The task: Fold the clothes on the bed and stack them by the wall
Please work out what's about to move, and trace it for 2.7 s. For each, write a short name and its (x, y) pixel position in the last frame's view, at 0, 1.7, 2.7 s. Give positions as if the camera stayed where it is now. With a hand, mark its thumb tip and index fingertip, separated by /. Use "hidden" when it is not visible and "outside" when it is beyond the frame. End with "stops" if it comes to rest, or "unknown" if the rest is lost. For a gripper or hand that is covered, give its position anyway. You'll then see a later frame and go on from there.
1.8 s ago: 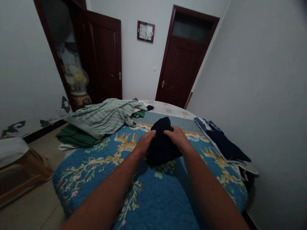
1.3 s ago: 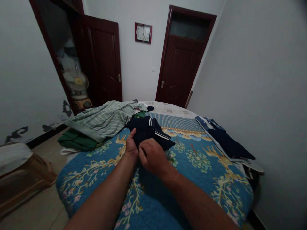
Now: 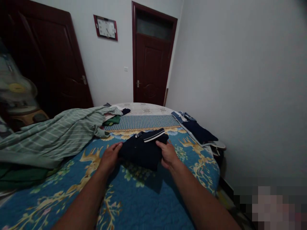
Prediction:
navy polo shirt with white-trimmed collar: (143, 149) hidden (183, 119)
light green striped shirt: (58, 134) (58, 134) (75, 132)
left hand: (125, 144)/(125, 143) (131, 149)/(128, 151) (62, 152)/(39, 159)

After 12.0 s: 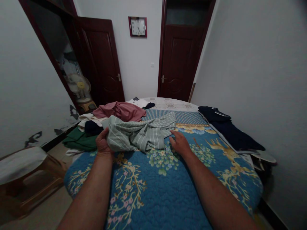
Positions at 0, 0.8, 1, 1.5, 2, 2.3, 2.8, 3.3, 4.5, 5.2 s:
light green striped shirt: (140, 134) (141, 134) (141, 134) (144, 138) (152, 136) (156, 135) (156, 135) (153, 133) (152, 130) (153, 137)
left hand: (109, 128)/(111, 123) (112, 129)/(114, 125) (109, 128)/(112, 124) (116, 131)/(118, 128) (121, 128)/(122, 123) (130, 130)/(130, 124) (130, 129)/(126, 124) (139, 143)/(136, 123) (158, 135)/(158, 142) (138, 134)/(139, 134)
right hand: (170, 138)/(169, 131) (160, 146)/(158, 141) (169, 140)/(166, 139) (167, 138)/(167, 134) (188, 129)/(187, 127) (190, 128)/(190, 126) (186, 128)/(187, 127) (166, 147)/(165, 137) (165, 138)/(162, 139) (165, 138)/(161, 137)

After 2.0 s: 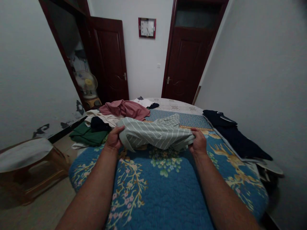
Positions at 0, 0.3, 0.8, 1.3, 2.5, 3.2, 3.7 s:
light green striped shirt: (156, 135) (160, 135) (159, 135) (156, 133) (156, 130) (156, 136) (142, 139)
left hand: (126, 126)/(127, 120) (135, 128)/(135, 123) (134, 127)/(130, 122) (142, 142)/(140, 122) (161, 135)/(161, 142) (143, 133)/(143, 133) (122, 125)/(121, 127)
right hand: (192, 132)/(191, 129) (194, 130)/(195, 129) (190, 130)/(191, 129) (168, 148)/(168, 137) (169, 139)/(165, 139) (169, 139)/(165, 137) (160, 141)/(162, 128)

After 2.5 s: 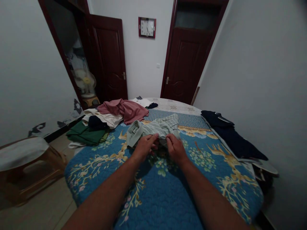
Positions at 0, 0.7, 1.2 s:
light green striped shirt: (154, 130) (155, 136) (140, 139)
left hand: (160, 135)/(159, 142) (141, 132)/(141, 132) (120, 124)/(119, 126)
right hand: (167, 138)/(163, 139) (167, 139)/(163, 137) (158, 140)/(160, 128)

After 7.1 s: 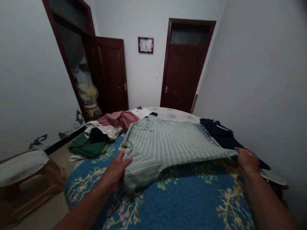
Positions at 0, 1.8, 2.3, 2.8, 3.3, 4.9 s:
light green striped shirt: (170, 144) (169, 149) (164, 146) (159, 146) (165, 149) (170, 151)
left hand: (134, 157)/(132, 152) (119, 149)/(116, 143) (128, 187)/(137, 182) unknown

